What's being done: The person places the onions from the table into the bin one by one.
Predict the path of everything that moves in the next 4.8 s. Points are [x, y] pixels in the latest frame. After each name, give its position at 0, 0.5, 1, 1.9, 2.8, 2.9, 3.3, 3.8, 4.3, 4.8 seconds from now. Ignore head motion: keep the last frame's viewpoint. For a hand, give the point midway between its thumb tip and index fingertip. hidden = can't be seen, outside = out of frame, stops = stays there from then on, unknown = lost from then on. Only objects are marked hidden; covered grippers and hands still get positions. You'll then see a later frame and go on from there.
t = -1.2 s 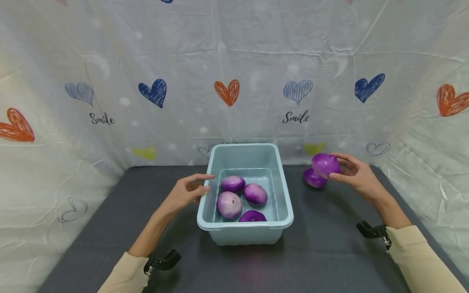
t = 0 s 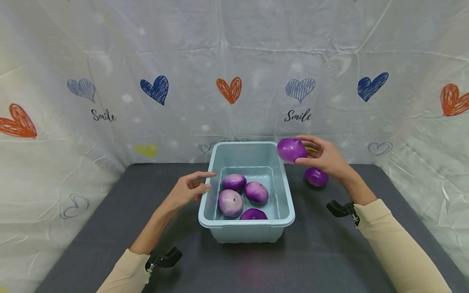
purple onion: [292, 151] [274, 149] [259, 175] stops
purple onion: [317, 177] [317, 177] [317, 177] [317, 177] [317, 177] [317, 176] [317, 176] [322, 177] [327, 176] [322, 170]
right hand: [280, 149] [263, 147] [262, 145] [299, 155] [302, 172] [301, 172] [300, 173] [305, 174] [310, 173] [305, 168]

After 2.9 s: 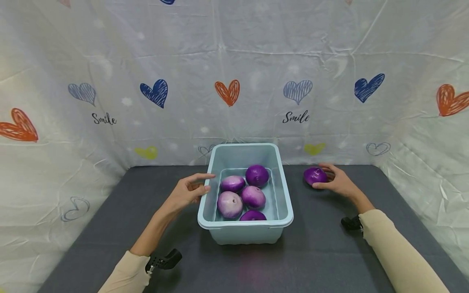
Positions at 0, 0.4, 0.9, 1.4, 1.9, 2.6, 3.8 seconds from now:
purple onion: [315, 177] [315, 177] [320, 178] [325, 176] [320, 171] [306, 156] [275, 149]
right hand: [300, 173] [299, 174] [304, 175] [309, 174] [304, 169] [291, 153] [263, 149]

